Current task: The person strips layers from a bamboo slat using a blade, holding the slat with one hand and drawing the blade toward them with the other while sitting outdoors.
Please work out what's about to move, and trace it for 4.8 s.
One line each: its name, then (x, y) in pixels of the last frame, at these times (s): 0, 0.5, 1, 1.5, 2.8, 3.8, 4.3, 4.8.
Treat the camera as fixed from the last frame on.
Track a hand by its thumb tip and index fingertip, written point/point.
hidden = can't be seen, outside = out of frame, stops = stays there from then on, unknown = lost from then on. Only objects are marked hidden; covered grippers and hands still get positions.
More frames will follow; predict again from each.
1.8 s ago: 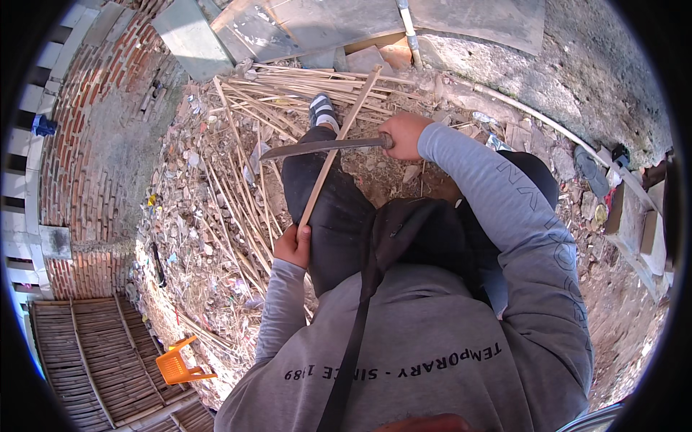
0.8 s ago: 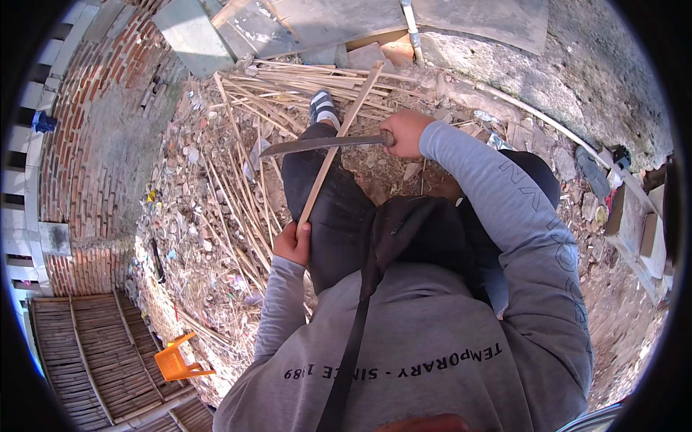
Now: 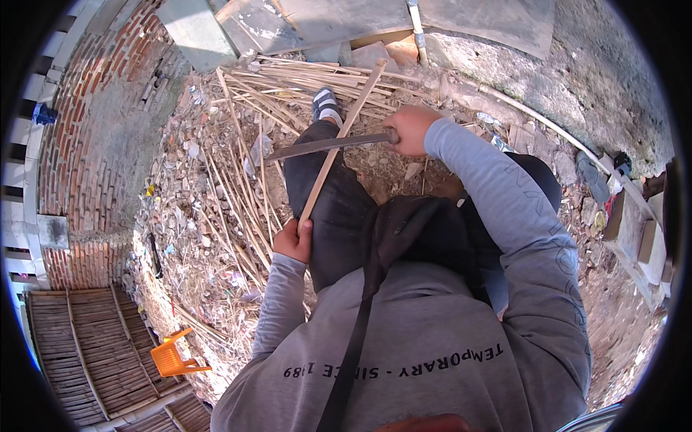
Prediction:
machete with dark blade: (342, 141) (348, 134) (361, 121) (361, 119) (349, 141) (343, 138) stops
right hand: (393, 146)/(396, 136) (409, 142)/(405, 131) (413, 134)/(412, 125) (412, 131)/(412, 123) (408, 145)/(407, 138) (400, 146)/(401, 137) stops

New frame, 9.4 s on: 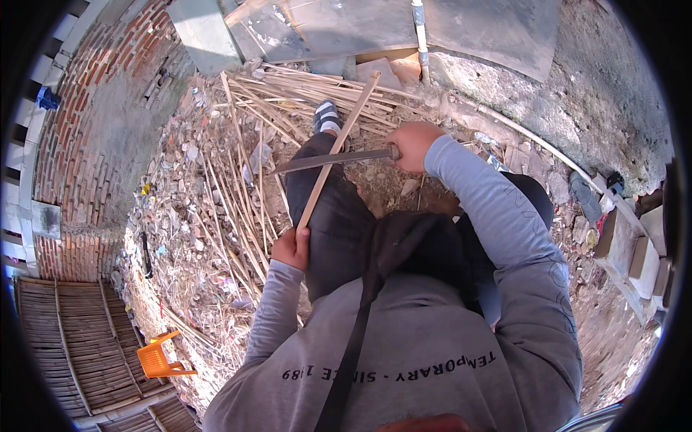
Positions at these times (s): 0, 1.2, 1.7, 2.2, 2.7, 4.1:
machete with dark blade: (344, 158) (414, 115) (424, 45) (451, 47) (474, 44) (358, 119)
long bamboo slat: (328, 165) (336, 188) (324, 168) (300, 158) (346, 107) (365, 122)
left hand: (305, 228)/(300, 239) (304, 240)/(295, 253) (305, 241)/(297, 246) (285, 249)/(290, 255) (319, 192)/(335, 210) (340, 185)/(337, 196)
right hand: (397, 160)/(398, 148) (427, 138)/(429, 131) (453, 103)/(458, 94) (464, 107)/(469, 105) (472, 106)/(480, 104) (419, 134)/(415, 121)

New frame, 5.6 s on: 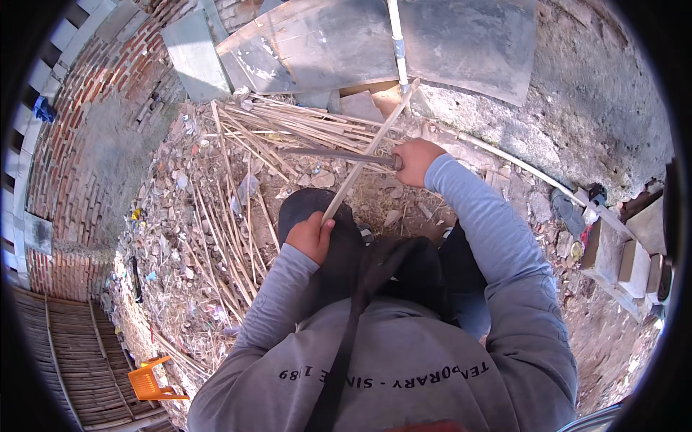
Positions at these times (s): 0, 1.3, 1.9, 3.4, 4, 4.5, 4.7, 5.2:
machete with dark blade: (348, 156) (348, 155) (349, 152) (342, 179) (356, 132) (361, 126) (345, 187) (351, 160)
long bamboo slat: (363, 159) (309, 189) (326, 188) (343, 192) (339, 179) (337, 179) (342, 198) (339, 194)
left hand: (331, 220)/(322, 224) (291, 280)/(281, 277) (297, 269)/(283, 249) (298, 263)/(289, 278) (289, 257)/(289, 276) (288, 259)/(290, 273) (285, 275)/(287, 294) (282, 284)/(286, 303)
right hand: (405, 167)/(403, 159) (402, 167)/(400, 153) (405, 169)/(405, 153) (395, 185)/(395, 172) (403, 168)/(405, 158) (408, 159)/(407, 151) (403, 181)/(399, 170) (408, 174)/(408, 163)

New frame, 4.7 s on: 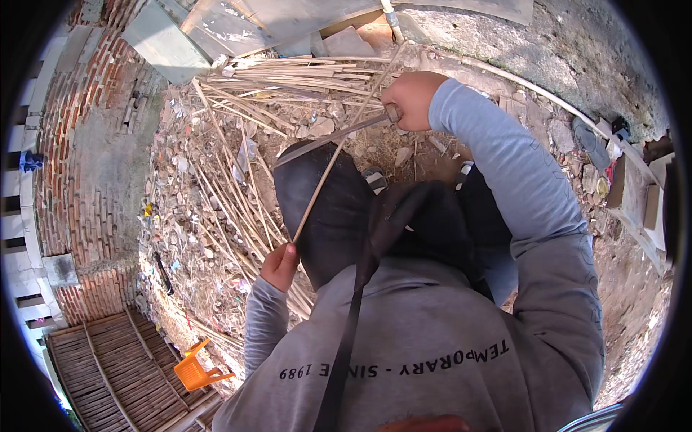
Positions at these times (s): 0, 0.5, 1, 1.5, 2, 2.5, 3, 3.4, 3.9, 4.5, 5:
machete with dark blade: (339, 134) (340, 103) (343, 93) (347, 88) (350, 66) (338, 100) (364, 25) (355, 51) (335, 77) (352, 59) (361, 25)
long bamboo slat: (341, 146) (337, 141) (333, 138) (328, 137) (328, 133) (324, 131) (325, 136) (327, 131) (322, 129) (328, 132) (322, 135)
right hand: (405, 117)/(399, 105) (409, 108)/(409, 95) (416, 93)/(411, 79) (418, 86)/(415, 73) (420, 75)/(415, 62) (410, 81)/(400, 67) (420, 59)/(414, 43) (415, 72)/(409, 56) (405, 84)/(399, 69) (414, 78)/(411, 65) (422, 58)/(420, 44)

